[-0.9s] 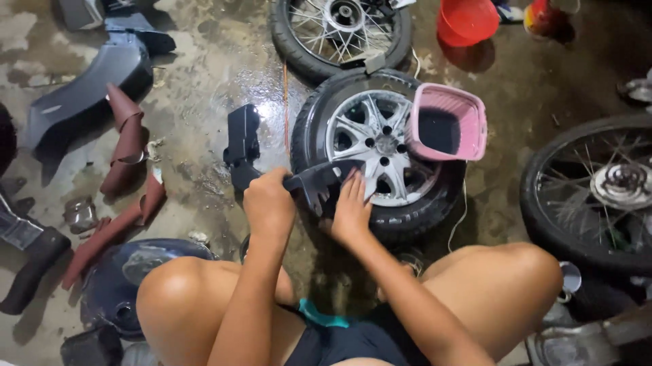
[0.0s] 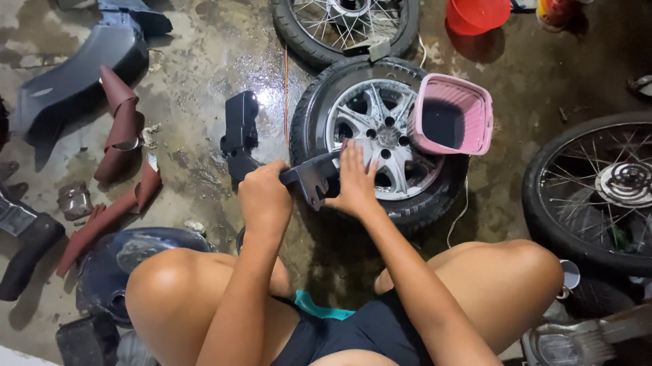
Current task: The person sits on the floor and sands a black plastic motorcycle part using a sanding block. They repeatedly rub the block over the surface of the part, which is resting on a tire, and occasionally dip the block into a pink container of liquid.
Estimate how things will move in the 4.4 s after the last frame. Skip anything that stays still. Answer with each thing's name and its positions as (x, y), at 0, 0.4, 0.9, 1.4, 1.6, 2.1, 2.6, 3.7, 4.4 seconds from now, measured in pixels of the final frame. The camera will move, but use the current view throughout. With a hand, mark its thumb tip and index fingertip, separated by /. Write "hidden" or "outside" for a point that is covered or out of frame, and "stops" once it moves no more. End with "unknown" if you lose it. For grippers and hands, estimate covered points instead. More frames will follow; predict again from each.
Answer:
reddish-brown sanding block: (356, 155) (334, 167) (334, 185) (377, 158) (379, 165) (361, 168) (352, 168) (333, 181) (334, 180)
right hand: (324, 204)/(345, 148) (298, 220)/(322, 154) (318, 245)/(321, 182) (405, 160)/(386, 143) (411, 162)/(387, 155) (360, 172)/(358, 168) (349, 180)/(343, 196) (307, 220)/(322, 162) (324, 215)/(327, 159)

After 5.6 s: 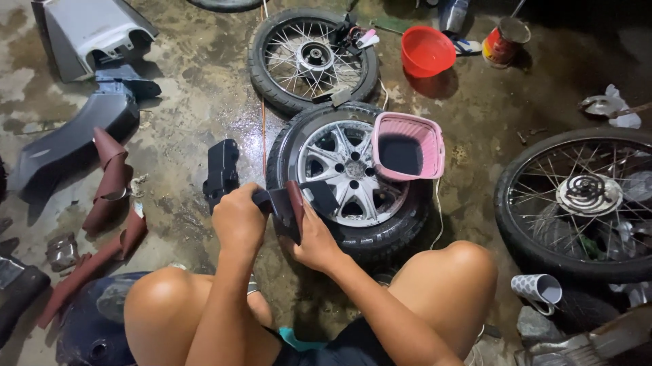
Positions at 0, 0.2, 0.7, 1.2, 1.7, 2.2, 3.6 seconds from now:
black plastic motorcycle part: (281, 204) (280, 204) (294, 196) (301, 189) (268, 176) (308, 170) (289, 147)
reddish-brown sanding block: (296, 203) (295, 203) (361, 166) (396, 146) (376, 142) (339, 135) hidden
left hand: (260, 209)/(262, 198) (254, 210)/(261, 197) (273, 193)/(271, 173) (272, 197)/(283, 170) (231, 147)/(231, 134) (292, 150)/(293, 147) (258, 129)/(262, 110)
right hand: (274, 234)/(288, 186) (274, 234)/(286, 184) (369, 156)/(381, 150) (383, 145)/(397, 146) (390, 146)/(404, 134) (349, 168)/(335, 145) (395, 118)/(395, 127)

